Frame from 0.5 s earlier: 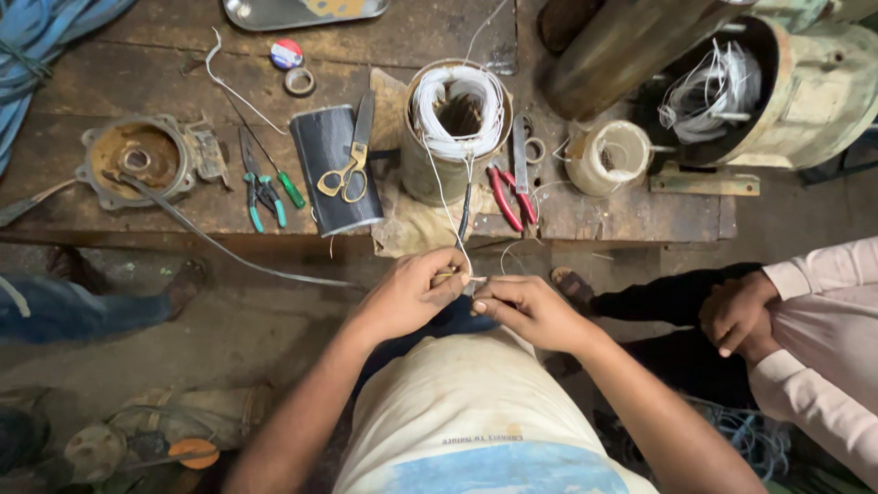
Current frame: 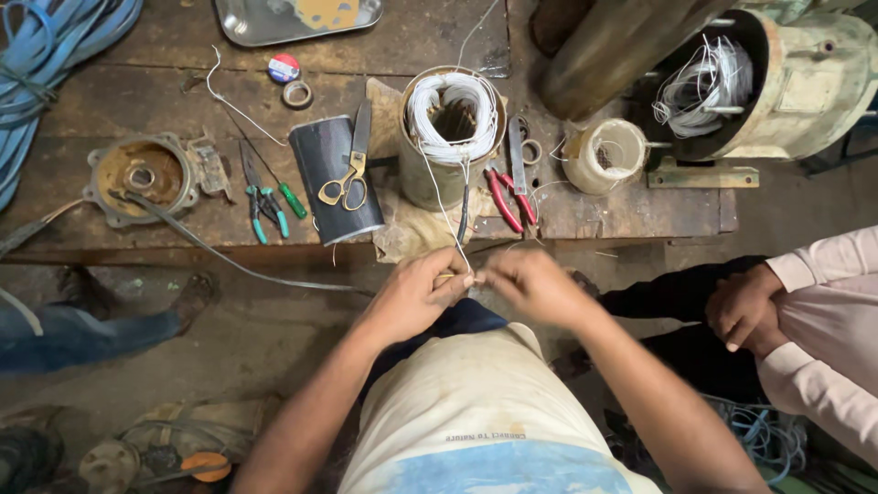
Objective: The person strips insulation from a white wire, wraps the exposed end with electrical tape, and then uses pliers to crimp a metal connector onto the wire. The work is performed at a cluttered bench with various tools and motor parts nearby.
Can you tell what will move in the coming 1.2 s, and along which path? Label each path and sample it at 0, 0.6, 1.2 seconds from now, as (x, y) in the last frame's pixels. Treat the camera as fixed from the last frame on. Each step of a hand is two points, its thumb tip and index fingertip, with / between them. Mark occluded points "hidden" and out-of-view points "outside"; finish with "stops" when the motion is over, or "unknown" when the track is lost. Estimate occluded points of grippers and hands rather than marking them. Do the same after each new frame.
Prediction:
white motor lead wire: (451, 228) (449, 232) (445, 202)
left hand: (470, 276)/(461, 279) (466, 278)/(461, 277) (411, 255)/(408, 240)
right hand: (480, 280)/(484, 279) (473, 298)/(474, 318) (544, 233)/(535, 227)

